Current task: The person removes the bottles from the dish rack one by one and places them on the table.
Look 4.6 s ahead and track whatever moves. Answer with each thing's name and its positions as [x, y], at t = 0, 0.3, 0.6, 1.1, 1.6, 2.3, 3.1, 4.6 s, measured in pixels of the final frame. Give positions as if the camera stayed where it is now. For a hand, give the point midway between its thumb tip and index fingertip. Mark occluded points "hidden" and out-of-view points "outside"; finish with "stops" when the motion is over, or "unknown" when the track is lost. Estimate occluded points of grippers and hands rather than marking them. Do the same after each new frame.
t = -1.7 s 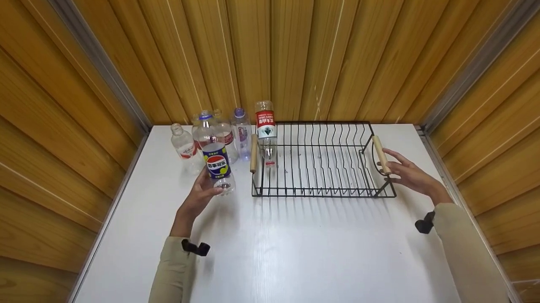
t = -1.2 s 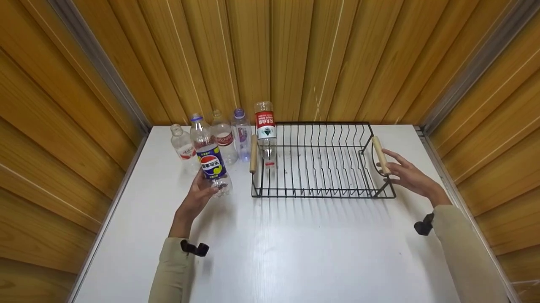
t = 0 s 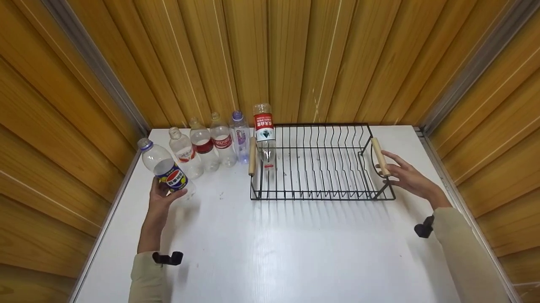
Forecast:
clear Pepsi bottle with blue label: [166, 169] [164, 171] [167, 173] [163, 169] [163, 160] stops
left hand: [180, 182] [176, 185] [175, 188] [172, 182] [171, 175] [172, 172] [170, 173] [230, 175]

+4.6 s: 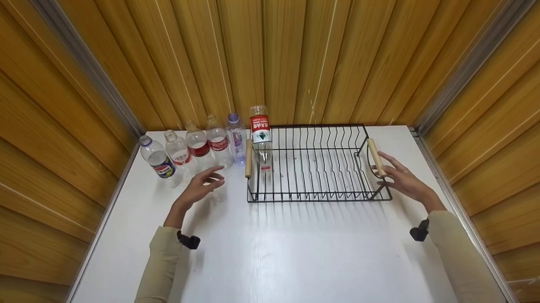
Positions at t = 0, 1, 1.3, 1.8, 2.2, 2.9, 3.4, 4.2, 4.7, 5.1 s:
clear water bottle with red and white label: [262, 139] [262, 139] [262, 139] [262, 139] [262, 139] [262, 138] [263, 138] [293, 138] [314, 151] [303, 154]
left hand: [227, 178] [254, 176] stops
right hand: [385, 163] [385, 162] [391, 156] [351, 143] [309, 146] [271, 148] [270, 150] [300, 150] [324, 162] [319, 168]

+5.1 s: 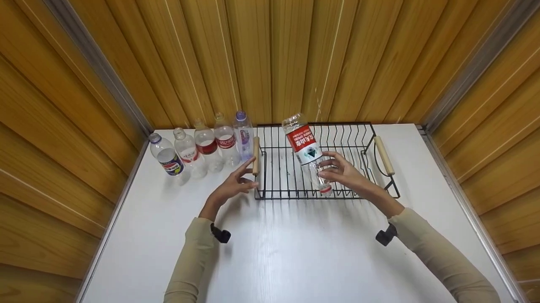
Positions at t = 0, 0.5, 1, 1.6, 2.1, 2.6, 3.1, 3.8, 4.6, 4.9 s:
clear water bottle with red and white label: [310, 152] [298, 177] [304, 179] [298, 190] [298, 193] [280, 179] [249, 163] [225, 163] [195, 171] [181, 174]
left hand: [261, 173] [261, 174] [258, 174] [278, 193] [281, 197] [263, 188] [241, 182] [230, 183] [209, 188] [197, 189]
right hand: [326, 166] [324, 176] [329, 180] [327, 187] [331, 182] [373, 153] [390, 152] [391, 159] stops

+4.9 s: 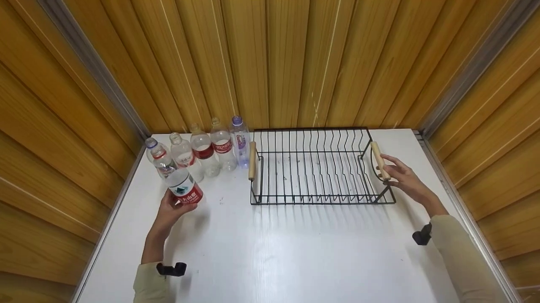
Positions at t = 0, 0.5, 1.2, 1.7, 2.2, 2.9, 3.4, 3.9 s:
clear water bottle with red and white label: [176, 178] [151, 187] [144, 187] [142, 177] [142, 172] stops
left hand: [193, 194] [170, 199] [155, 201] [153, 192] [153, 187] [152, 188] [144, 194] [156, 197]

